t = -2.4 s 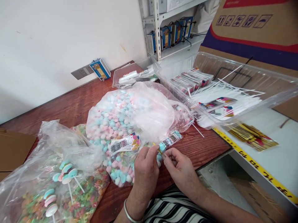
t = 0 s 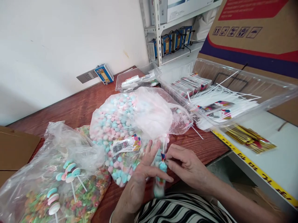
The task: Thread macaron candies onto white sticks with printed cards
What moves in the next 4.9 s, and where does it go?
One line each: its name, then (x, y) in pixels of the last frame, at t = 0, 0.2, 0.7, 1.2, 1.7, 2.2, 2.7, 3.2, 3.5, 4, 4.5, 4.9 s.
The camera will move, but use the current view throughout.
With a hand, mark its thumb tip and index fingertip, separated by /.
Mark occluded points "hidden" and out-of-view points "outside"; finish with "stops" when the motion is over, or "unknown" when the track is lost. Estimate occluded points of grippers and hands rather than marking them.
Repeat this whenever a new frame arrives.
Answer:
wrapped macaron candy skewer: (161, 173) (156, 157) outside hidden hidden hidden hidden hidden hidden hidden hidden hidden
macaron candy skewer: (54, 201) (54, 201) (54, 201) (54, 201) (54, 201) (54, 201) (54, 201) (54, 201) (54, 201) (54, 201) (52, 202) (33, 210)
clear printed candy wrapper: hidden hidden hidden (125, 146) (124, 145) (127, 152) (127, 153) (125, 153) (125, 154) (95, 181) outside outside
left hand: (144, 173)/(167, 172) (150, 169)/(159, 152) (112, 218)/(113, 218) unknown
right hand: (168, 160)/(168, 168) (163, 167)/(165, 174) (138, 171)/(137, 174) (134, 137)/(132, 137) (133, 136)/(133, 139) (134, 149)/(137, 152) (135, 146)/(141, 157) (133, 154)/(128, 153) (131, 157)/(127, 155) (116, 161)/(108, 157) (61, 220)/(66, 217) (58, 214)/(73, 217)

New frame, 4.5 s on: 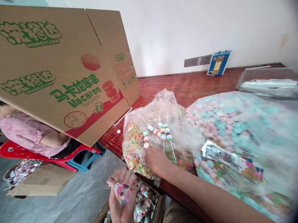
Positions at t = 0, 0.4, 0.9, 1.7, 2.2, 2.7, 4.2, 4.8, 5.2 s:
macaron candy skewer: (146, 140) (155, 140) (182, 156) (261, 201) (266, 199) (267, 195) (246, 165) (252, 162) (251, 158)
clear printed candy wrapper: (119, 190) (133, 157) (177, 147) (208, 150) (222, 156) (227, 156) (244, 162) (251, 161) (250, 157)
left hand: (112, 175)/(115, 182) (129, 152)/(130, 160) (171, 138)/(172, 145) (207, 140)/(209, 143) (218, 143)/(225, 146) (226, 143)/(233, 145) (242, 152)/(248, 155) (283, 173)/(267, 161) (293, 186)/(297, 182)
right hand: (147, 156)/(148, 157) (171, 161)/(175, 172) unknown

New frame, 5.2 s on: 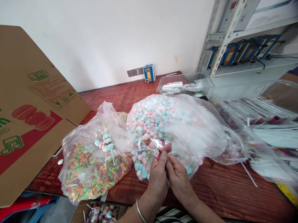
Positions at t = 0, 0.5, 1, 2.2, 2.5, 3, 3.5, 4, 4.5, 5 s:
macaron candy skewer: (150, 142) (146, 142) (157, 147) (182, 167) (183, 169) (187, 165) (180, 147) (181, 151) (179, 151) (178, 148)
clear printed candy wrapper: (150, 142) (147, 143) (157, 147) (183, 167) (184, 169) (189, 164) (180, 146) (183, 150) (180, 149) (179, 146)
gold twist tie: hidden hidden hidden hidden (202, 168) (189, 164) (177, 161) (175, 161) (172, 154) (173, 160)
left hand: (164, 151)/(170, 147) (159, 148)/(161, 145) (163, 157)/(166, 156) (169, 166)/(174, 169) (163, 169)/(171, 170) (175, 170)/(179, 166) (178, 158)/(177, 159) (169, 160)/(172, 157) (168, 161)/(167, 150) (171, 159)/(170, 159)
right hand: (165, 158)/(160, 163) (164, 158)/(160, 154) (164, 163)/(169, 176) (216, 188)/(215, 196) (210, 171)/(211, 181) (185, 171)/(182, 179) (179, 161)/(179, 162) (179, 164)/(181, 168) (180, 165)/(180, 171) (176, 163)/(178, 169)

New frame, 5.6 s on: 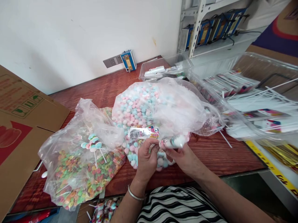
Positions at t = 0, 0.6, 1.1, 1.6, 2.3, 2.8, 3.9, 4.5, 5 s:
macaron candy skewer: (171, 143) (158, 142) (141, 156) (91, 222) hidden hidden hidden hidden hidden
clear printed candy wrapper: (173, 142) (158, 140) (141, 153) (90, 221) hidden hidden hidden hidden hidden
gold twist tie: (160, 144) (160, 153) (145, 171) hidden hidden hidden hidden hidden hidden
clear printed candy wrapper: hidden hidden hidden (138, 134) (144, 136) (141, 139) (141, 140) (142, 145) (128, 146)
left hand: (160, 145)/(161, 144) (150, 155)/(163, 150) (134, 170)/(148, 143) (98, 220)/(96, 208) (143, 137)/(146, 131) (143, 134)/(142, 135) (138, 135)/(138, 137) (133, 142)/(134, 144) (120, 140)/(123, 141)
right hand: (162, 146)/(164, 148) (163, 158)/(159, 158) (149, 167)/(149, 172) (146, 139)/(143, 136) (150, 133)/(147, 135) (151, 134)/(155, 140) (150, 142)/(145, 144) (156, 138)/(150, 138) (149, 140)/(143, 142)

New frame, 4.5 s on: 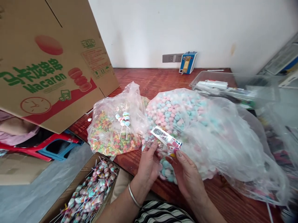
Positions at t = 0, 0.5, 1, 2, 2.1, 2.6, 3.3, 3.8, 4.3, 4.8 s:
clear printed candy wrapper: (162, 148) (150, 140) (146, 130) (157, 148) (157, 144) (150, 141) (142, 138) (134, 138) (101, 140) (101, 138)
left hand: (156, 140)/(155, 142) (147, 132)/(148, 133) (144, 124)/(146, 127) (144, 136)/(147, 142) (145, 139)/(151, 144) (149, 137)/(150, 140) (148, 136)/(146, 137) (137, 133)/(138, 131) (101, 134)/(100, 135) (101, 134)/(101, 134)
right hand: (178, 151)/(173, 147) (172, 148)/(164, 145) (163, 137)/(160, 135) (171, 154)/(165, 149) (171, 150)/(164, 146) (156, 145)/(152, 144) (147, 148)/(145, 141) (146, 147)/(136, 143) (121, 129)/(120, 133) (126, 134)/(128, 138)

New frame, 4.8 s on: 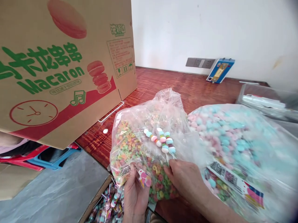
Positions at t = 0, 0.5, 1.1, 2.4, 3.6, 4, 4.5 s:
clear printed candy wrapper: (136, 173) (137, 173) (137, 174) (170, 169) (223, 174) (226, 174) (239, 177)
macaron candy skewer: (156, 141) (156, 141) (157, 140) hidden (239, 206) (237, 196) (241, 195)
macaron candy skewer: (169, 141) (168, 128) (163, 137) stops
left hand: (135, 165)/(134, 164) (136, 164)/(135, 164) (137, 166)/(136, 163) (169, 160)/(166, 162) (229, 165)/(229, 169) (234, 167)/(238, 173) (239, 168)/(256, 181)
right hand: (168, 164)/(174, 173) (181, 144)/(186, 154) (179, 155)/(175, 158) unknown

